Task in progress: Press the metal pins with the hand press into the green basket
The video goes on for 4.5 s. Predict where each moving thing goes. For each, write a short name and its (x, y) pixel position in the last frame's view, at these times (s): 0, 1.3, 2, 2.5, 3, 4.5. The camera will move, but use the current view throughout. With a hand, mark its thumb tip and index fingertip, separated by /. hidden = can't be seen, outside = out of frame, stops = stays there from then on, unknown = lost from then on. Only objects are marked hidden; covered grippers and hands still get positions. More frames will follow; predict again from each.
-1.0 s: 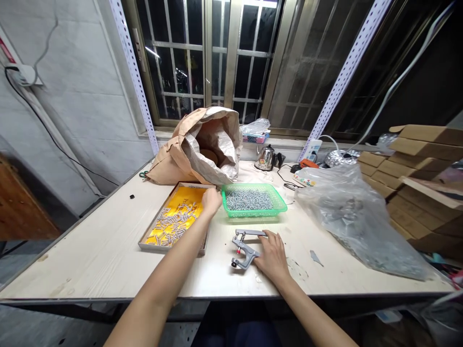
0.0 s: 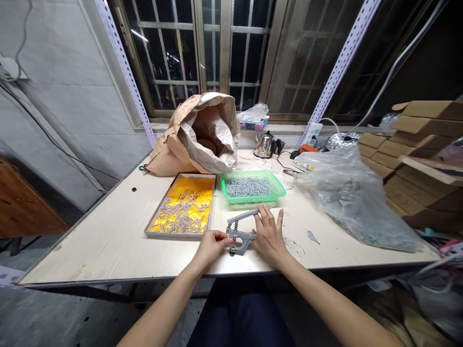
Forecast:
small metal pin: (233, 241) (227, 236) (228, 221) hidden hidden hidden
left hand: (234, 240)/(232, 241) (226, 227)/(229, 240) (229, 219)/(229, 225) (209, 179)/(209, 179) (212, 184)/(210, 182) (226, 241)/(225, 242)
right hand: (256, 230)/(252, 215) (251, 228)/(253, 227) (255, 233)/(259, 218) (250, 235)/(255, 220) (246, 235)/(252, 220) (250, 233)/(253, 218)

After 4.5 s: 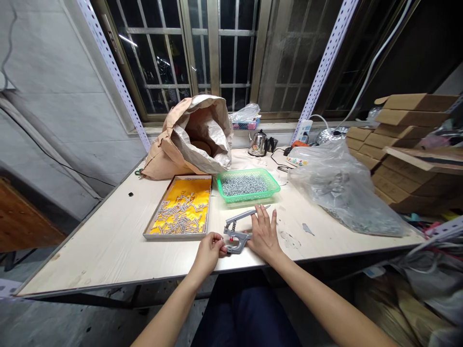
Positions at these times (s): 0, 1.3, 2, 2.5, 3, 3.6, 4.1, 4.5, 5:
small metal pin: (226, 244) (228, 242) (226, 244) (216, 237) (230, 237) hidden hidden hidden hidden
left hand: (224, 238)/(223, 240) (228, 244)/(222, 223) (229, 245)/(215, 223) (212, 230)/(213, 229) (234, 237)/(229, 243) (185, 191)/(182, 191) (186, 198)/(185, 197) (192, 201)/(190, 198) (182, 193)/(183, 195)
right hand: (247, 229)/(249, 214) (246, 227)/(249, 220) (243, 230)/(246, 215) (246, 230)/(247, 227) (247, 226)/(250, 213) (253, 231)/(258, 218) stops

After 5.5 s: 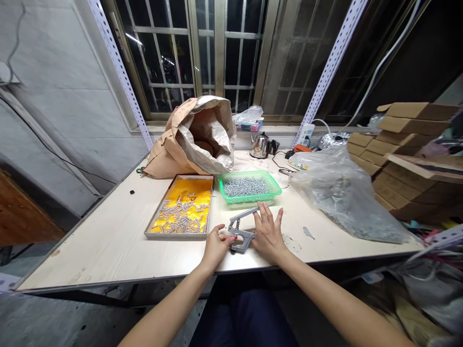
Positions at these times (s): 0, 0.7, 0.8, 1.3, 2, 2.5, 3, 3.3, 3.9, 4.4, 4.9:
small metal pin: (234, 238) (235, 242) (235, 242) (224, 237) (232, 231) (231, 184) hidden hidden hidden hidden hidden
left hand: (235, 236)/(225, 224) (234, 245)/(230, 220) (235, 246)/(229, 221) (218, 223)/(214, 218) (234, 231)/(231, 232) (231, 183)/(231, 182) (207, 191)/(209, 189) (206, 195)/(210, 196) (237, 240)/(229, 229) (236, 244)/(231, 225) (228, 234)/(219, 223)
right hand: (254, 231)/(253, 213) (253, 235)/(254, 213) (254, 233)/(254, 218) (248, 233)/(252, 231) (254, 231)/(257, 213) (255, 234)/(260, 220) (255, 235)/(257, 221) (257, 235)/(257, 223) (255, 236)/(259, 217) (255, 237)/(258, 218) (255, 232)/(255, 229)

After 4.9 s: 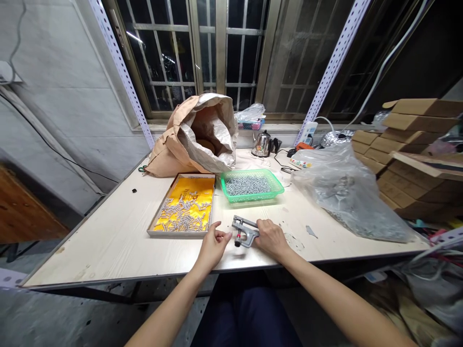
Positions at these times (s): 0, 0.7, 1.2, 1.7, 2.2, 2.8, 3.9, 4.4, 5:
gray metal hand press: (246, 231) (245, 230) (248, 233) (248, 234) (248, 233) (244, 235) (242, 242) (244, 236) (246, 232)
small metal pin: hidden hidden hidden hidden hidden (233, 238) (233, 245) (227, 236) (225, 231)
left hand: (231, 233)/(221, 222) (236, 230)/(233, 235) (194, 213)/(199, 214) (189, 222)/(195, 222) (190, 225)/(194, 225) (237, 239)/(229, 230) (240, 253)/(235, 226) (228, 233)/(225, 234) (226, 232)/(228, 230)
right hand: (258, 232)/(258, 228) (251, 228)/(256, 214) (254, 232)/(259, 219) (254, 233)/(258, 220) (252, 233)/(259, 220) (254, 234)/(255, 217) (249, 238)/(254, 216) (252, 233)/(259, 216) (255, 229)/(261, 213)

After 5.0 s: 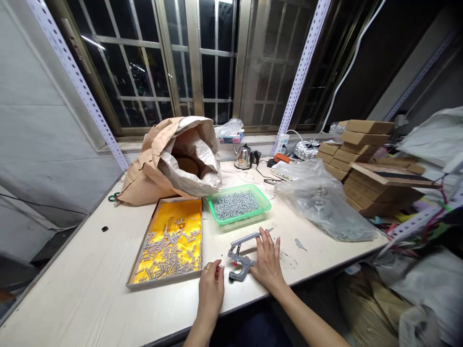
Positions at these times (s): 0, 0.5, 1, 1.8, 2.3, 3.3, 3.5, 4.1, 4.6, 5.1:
small metal pin: (221, 265) (222, 267) (230, 272) (232, 276) (225, 275) (227, 208) hidden hidden hidden hidden
left hand: (223, 267)/(224, 262) (220, 265)/(224, 265) (232, 273)/(219, 257) (235, 277)/(222, 255) (223, 272)/(215, 264) (229, 211)/(225, 206) (192, 232)/(194, 234) (190, 254)/(191, 256) (193, 258)/(191, 262) (193, 260)/(193, 261)
right hand: (251, 255)/(255, 237) (249, 255)/(254, 237) (249, 261)/(252, 238) (247, 260)/(249, 239) (248, 259)/(249, 251) (256, 265)/(256, 248) (256, 266)/(256, 249) (256, 266)/(255, 249) (251, 262)/(253, 245) (250, 262)/(252, 244)

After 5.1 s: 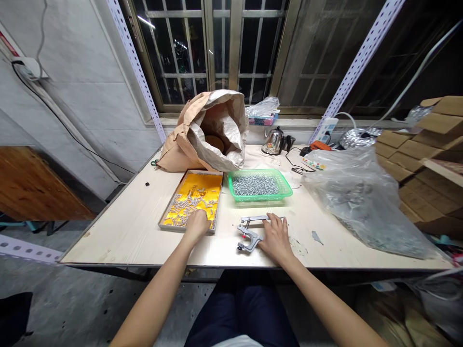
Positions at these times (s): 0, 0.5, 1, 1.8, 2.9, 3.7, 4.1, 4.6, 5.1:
small metal pin: hidden (232, 229) (236, 235) (236, 237) (240, 200) hidden hidden hidden hidden
left hand: (207, 221)/(206, 221) (234, 226)/(229, 219) (239, 236)/(228, 215) (237, 240)/(231, 215) (241, 201)/(242, 205) (210, 224)/(212, 222) (237, 237)/(227, 219) (237, 243)/(231, 221) (236, 246)/(233, 219)
right hand: (256, 235)/(262, 222) (260, 230)/(261, 213) (255, 232)/(259, 213) (255, 229)/(256, 218) (253, 233)/(260, 222) (257, 237)/(262, 225) (255, 232)/(258, 215) stops

